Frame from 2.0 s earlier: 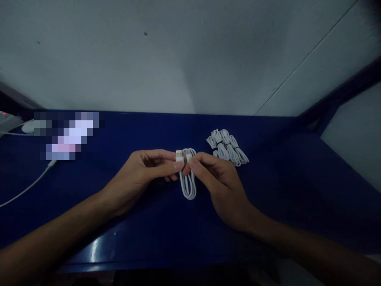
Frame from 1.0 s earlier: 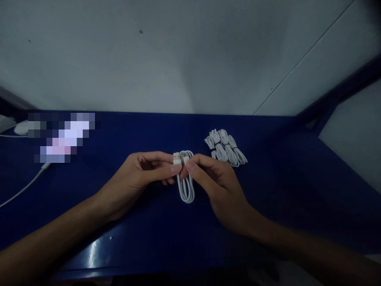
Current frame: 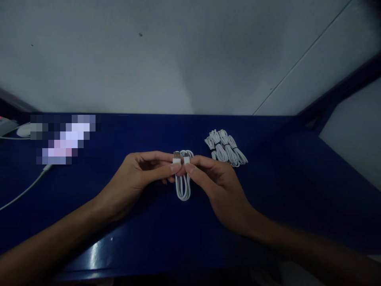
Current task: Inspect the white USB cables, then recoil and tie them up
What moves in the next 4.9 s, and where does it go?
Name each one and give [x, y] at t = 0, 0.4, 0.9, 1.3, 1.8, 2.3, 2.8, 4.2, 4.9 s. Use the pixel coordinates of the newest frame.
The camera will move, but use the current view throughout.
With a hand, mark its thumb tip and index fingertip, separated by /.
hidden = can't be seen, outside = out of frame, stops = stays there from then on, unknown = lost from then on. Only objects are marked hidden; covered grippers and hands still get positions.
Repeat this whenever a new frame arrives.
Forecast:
right hand: [183, 163]/[173, 176] [184, 164]/[175, 178] [184, 164]/[176, 177] [184, 165]/[176, 179] stops

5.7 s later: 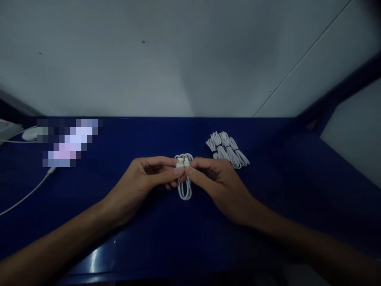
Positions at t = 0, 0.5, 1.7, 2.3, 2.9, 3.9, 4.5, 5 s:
right hand: [183, 169]/[177, 185] [184, 168]/[179, 185] [185, 168]/[180, 185] [184, 167]/[181, 184] [185, 167]/[182, 185] [186, 167]/[184, 186] stops

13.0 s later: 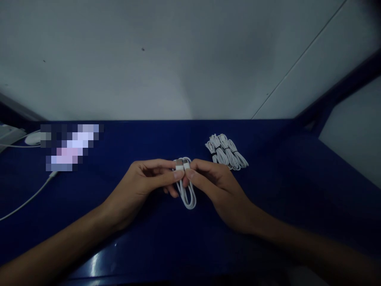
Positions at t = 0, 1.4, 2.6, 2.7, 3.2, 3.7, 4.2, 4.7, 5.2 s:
left hand: [184, 174]/[189, 167] [185, 174]/[189, 168] [187, 173]/[189, 172] [185, 173]/[189, 169] [185, 175]/[185, 153] [186, 176]/[187, 160] [185, 175]/[187, 159] [186, 179]/[185, 158] [186, 177]/[186, 162]
right hand: [184, 171]/[184, 190] [185, 170]/[185, 191] [187, 171]/[187, 191] [186, 172]/[186, 191] [186, 174]/[186, 192] [185, 174]/[187, 191] [186, 173]/[187, 191] [187, 173]/[187, 194] [187, 173]/[190, 195]

